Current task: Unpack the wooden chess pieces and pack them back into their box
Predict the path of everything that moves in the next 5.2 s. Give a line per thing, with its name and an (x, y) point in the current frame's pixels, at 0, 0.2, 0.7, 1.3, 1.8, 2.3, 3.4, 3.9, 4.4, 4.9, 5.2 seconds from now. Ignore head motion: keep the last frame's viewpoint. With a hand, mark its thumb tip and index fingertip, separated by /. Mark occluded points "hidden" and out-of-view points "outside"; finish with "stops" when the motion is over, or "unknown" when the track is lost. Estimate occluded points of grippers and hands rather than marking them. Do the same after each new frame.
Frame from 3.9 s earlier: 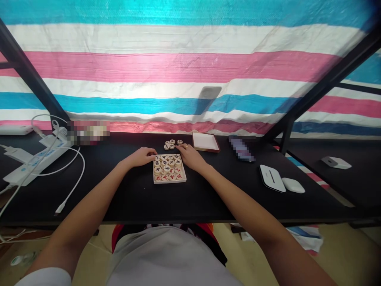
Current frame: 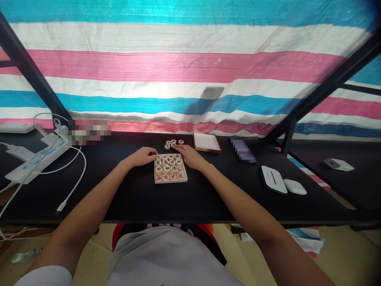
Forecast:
round wooden chess piece: (173, 146) (173, 145) (174, 146) (177, 147) (181, 148) (182, 151) (182, 151) (182, 152) (182, 150) (180, 168) (180, 168)
right hand: (180, 154)/(171, 146) (181, 153)/(172, 146) (180, 154)/(172, 146) (182, 153)/(174, 147) (183, 152)/(178, 150) (182, 154)/(179, 151) (182, 154)/(179, 151) (182, 155)/(179, 151) (182, 153)/(181, 148) (179, 167)/(180, 164) (177, 173)/(183, 171)

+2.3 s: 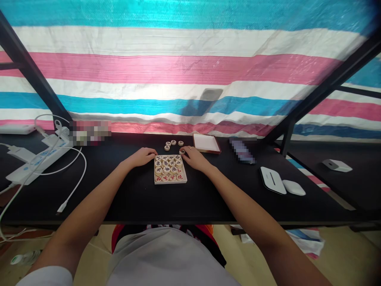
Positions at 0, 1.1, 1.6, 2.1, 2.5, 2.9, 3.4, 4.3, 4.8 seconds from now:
round wooden chess piece: (182, 152) (182, 151) (182, 153) (182, 151) (180, 168) stops
left hand: (155, 154)/(158, 158) (154, 154)/(157, 158) (157, 158)/(158, 159) (157, 157)/(158, 159) (155, 156)/(157, 158) (155, 156)/(157, 158) (155, 156)/(158, 158) (154, 153)/(153, 152) (165, 181)/(171, 152)
right hand: (182, 154)/(179, 151) (182, 154)/(179, 151) (182, 155)/(179, 151) (182, 153)/(181, 149) (179, 167)/(180, 165) (177, 173)/(183, 171) (171, 173)/(181, 171) (171, 174)/(170, 165) (171, 176)/(167, 158)

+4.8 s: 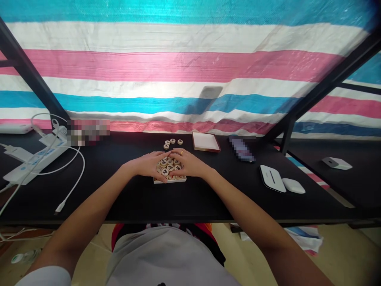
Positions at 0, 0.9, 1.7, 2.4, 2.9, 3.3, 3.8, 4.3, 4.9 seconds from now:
round wooden chess piece: (166, 146) (166, 146) (166, 146) (166, 146) (166, 146) (166, 146) (166, 146) (166, 146) (176, 147)
left hand: (164, 181)/(171, 151) (166, 174)/(169, 153) (169, 172)/(170, 151) (168, 168)/(170, 150) (153, 149)/(155, 147) (156, 150)/(157, 152) (158, 154)/(157, 155) stops
right hand: (171, 176)/(167, 157) (170, 174)/(167, 157) (171, 173)/(167, 155) (171, 173)/(168, 155) (184, 151)/(177, 147) (183, 153)/(175, 145) (180, 153)/(174, 146) (174, 153)/(167, 145) (178, 151)/(174, 151)

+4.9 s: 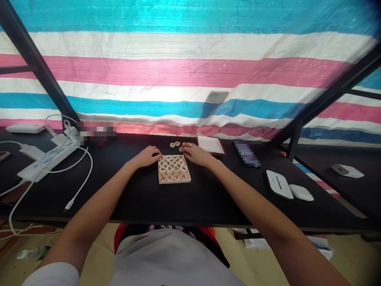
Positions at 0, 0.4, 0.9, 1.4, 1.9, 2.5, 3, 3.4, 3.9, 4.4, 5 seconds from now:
round wooden chess piece: (182, 149) (185, 154) (186, 155) (186, 155) (186, 155) (185, 155) (185, 155) (186, 155) (186, 155) (186, 155) (164, 173)
right hand: (183, 154)/(179, 153) (185, 158)/(181, 155) (186, 158)/(182, 155) (186, 159)/(182, 155) (186, 158)/(182, 155) (186, 159)/(182, 155) (186, 158)/(182, 155) (186, 159)/(182, 155) (186, 159)/(182, 155) (185, 158)/(182, 155) (168, 177)/(168, 176)

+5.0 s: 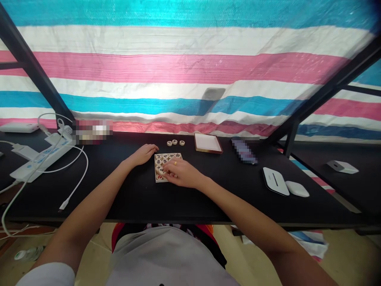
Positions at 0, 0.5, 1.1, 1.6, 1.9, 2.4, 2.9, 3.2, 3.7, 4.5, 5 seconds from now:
round wooden chess piece: (182, 143) (182, 143) (182, 144) (185, 149) (169, 168) (167, 175) stops
round wooden chess piece: (174, 142) (174, 142) (174, 142) (174, 142) (174, 142) (174, 142) (174, 142) (174, 142) (178, 144) (174, 174) (174, 175)
right hand: (165, 175)/(165, 175) (173, 161)/(167, 158) (182, 152)/(179, 143) (184, 153)/(182, 151) (170, 175)/(171, 174) (167, 181)/(166, 180) (182, 152)/(177, 149) (184, 154)/(177, 150) (181, 147)/(177, 144) (174, 178)/(172, 178) (177, 177)/(176, 178)

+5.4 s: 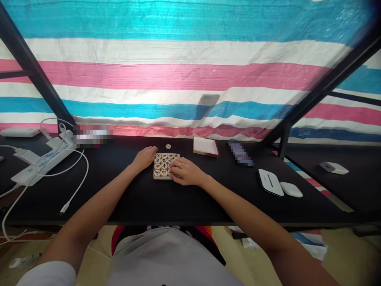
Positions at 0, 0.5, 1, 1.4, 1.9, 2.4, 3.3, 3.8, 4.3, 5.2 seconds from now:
printed chess box lid: (206, 147) (206, 147) (206, 147) (206, 147) (205, 146) (178, 143) (167, 163) (167, 163) (166, 159) (173, 154)
round wooden chess piece: (168, 146) (168, 146) (179, 154) (177, 169) (176, 169) (176, 169) hidden hidden hidden hidden
left hand: (156, 151)/(158, 152) (152, 151)/(157, 152) (153, 151)/(157, 151) (155, 152)/(158, 153) (154, 152)/(158, 151) (164, 147)/(167, 148) (158, 168)/(156, 162) (163, 161)/(153, 163) (162, 156)/(160, 156) (164, 155)/(163, 159)
right hand: (171, 176)/(171, 175) (175, 150)/(167, 147) (180, 158)/(181, 155) (176, 173)/(176, 172) (196, 152)/(196, 154) (189, 154)/(192, 155) (179, 161)/(177, 155) (178, 161)/(177, 165) (174, 164)/(176, 163) (182, 154)/(180, 157)

